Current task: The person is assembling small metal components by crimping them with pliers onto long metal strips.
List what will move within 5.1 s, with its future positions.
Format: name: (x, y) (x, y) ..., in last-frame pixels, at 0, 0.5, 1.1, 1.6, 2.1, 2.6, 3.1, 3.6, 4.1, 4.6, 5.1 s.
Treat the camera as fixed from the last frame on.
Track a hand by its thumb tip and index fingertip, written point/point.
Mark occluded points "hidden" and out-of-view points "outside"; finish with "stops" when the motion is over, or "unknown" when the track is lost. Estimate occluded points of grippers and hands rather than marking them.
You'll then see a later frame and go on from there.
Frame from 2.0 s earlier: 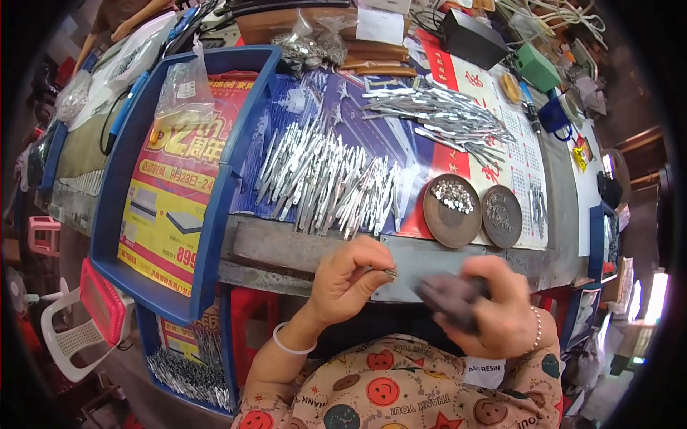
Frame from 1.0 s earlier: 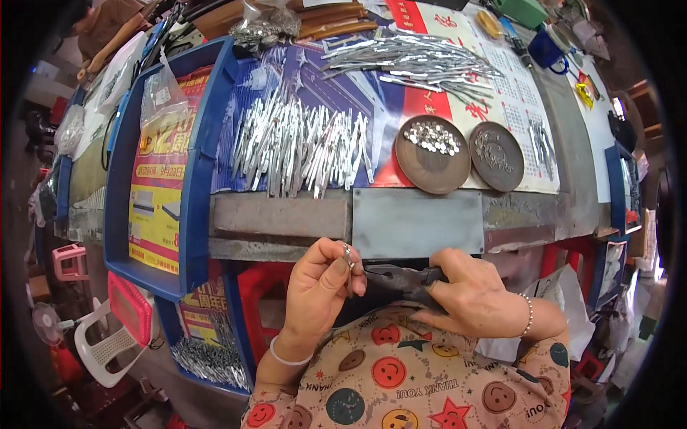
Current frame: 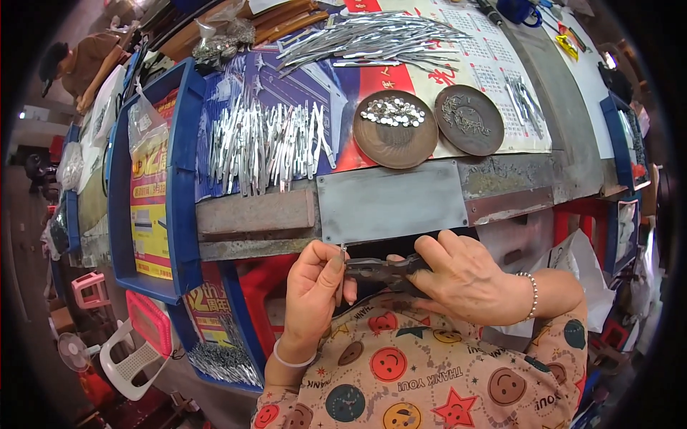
dark metal pliers: (389, 271) (392, 273) (382, 276) (385, 281) (379, 293) (371, 291) (387, 292) (413, 279) (389, 268) (353, 275) (389, 253)
thin metal strip with small fitting: (343, 261) (338, 258) (337, 262) (343, 259) (230, 314) (220, 325) hidden hidden hidden hidden hidden
thin metal strip with small fitting: hidden hidden hidden hidden hidden hidden hidden hidden (277, 191) (258, 201) (312, 198)
left hand: (336, 257)/(341, 262) (331, 254)/(335, 259) (330, 260)/(335, 266) (337, 261)/(338, 266) (230, 307)/(233, 308) (221, 323)/(219, 326) (320, 203)/(309, 194) (315, 131)/(313, 108) (275, 203)/(268, 177) (258, 201)/(257, 194) (306, 200)/(302, 196)
right hand: (425, 303)/(420, 276) (419, 326)/(410, 292) (414, 309)/(413, 287) (412, 315)/(415, 298) (403, 326)/(396, 310) (395, 319)/(394, 302) (404, 329)/(411, 309) (427, 316)/(418, 303) (402, 307)/(401, 292) (362, 319)/(375, 304) (388, 295)/(398, 277)

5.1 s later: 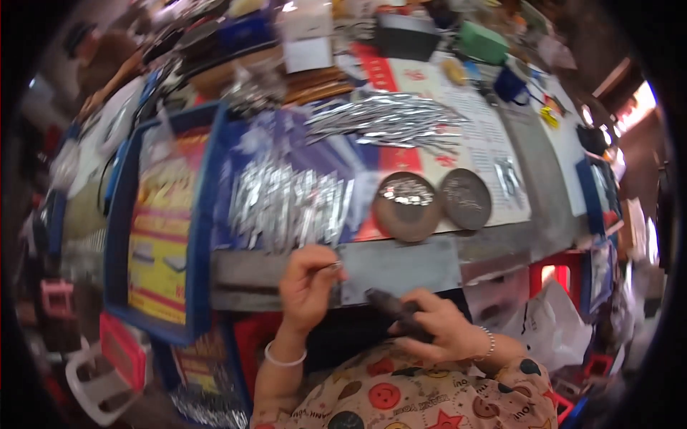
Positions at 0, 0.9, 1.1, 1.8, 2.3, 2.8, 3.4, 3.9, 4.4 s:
dark metal pliers: (397, 311) (390, 294) (384, 313) (396, 323) (397, 331) (390, 321) (389, 328) (398, 334) (382, 342)
thin metal strip with small fitting: (336, 265) (309, 274) (325, 292) (360, 310) (358, 307) (353, 311) (354, 310) (232, 351) (211, 377)
left hand: (330, 267)/(328, 263) (310, 280)/(309, 276) (319, 294)/(322, 295) (356, 309)/(358, 313) (353, 307)/(354, 311) (348, 309)/(350, 313) (348, 311)/(349, 315) (235, 352)/(237, 351) (209, 375)/(206, 375)
right hand: (398, 346)/(404, 331) (397, 328)/(410, 310) (404, 343)/(415, 322) (425, 349)/(426, 329) (425, 371)/(419, 353) (416, 351)/(415, 331) (414, 354)/(417, 340) (418, 362)/(408, 347) (406, 364)/(406, 351)

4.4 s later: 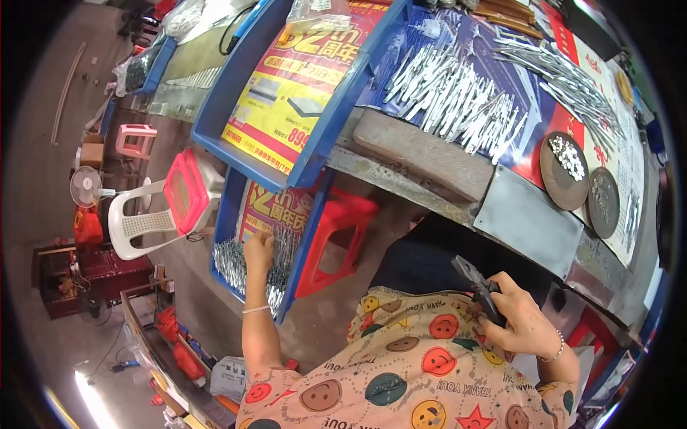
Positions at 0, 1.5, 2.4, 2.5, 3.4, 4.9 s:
dark metal pliers: (480, 289) (494, 295) (520, 252) (522, 248) (527, 243) (505, 264)
thin metal strip with small fitting: hidden hidden (499, 185) (499, 187) (480, 176) (489, 219)
left hand: (272, 237)/(268, 236) (505, 142)/(503, 133) (492, 188)/(501, 174) (494, 191)/(501, 177) (476, 190)/(482, 184) (484, 215)/(484, 221)
right hand: (487, 325)/(493, 313) (490, 332)/(490, 320) (502, 289)/(512, 274) (503, 284)/(516, 270) (524, 282)/(541, 266) (505, 317)/(517, 284)

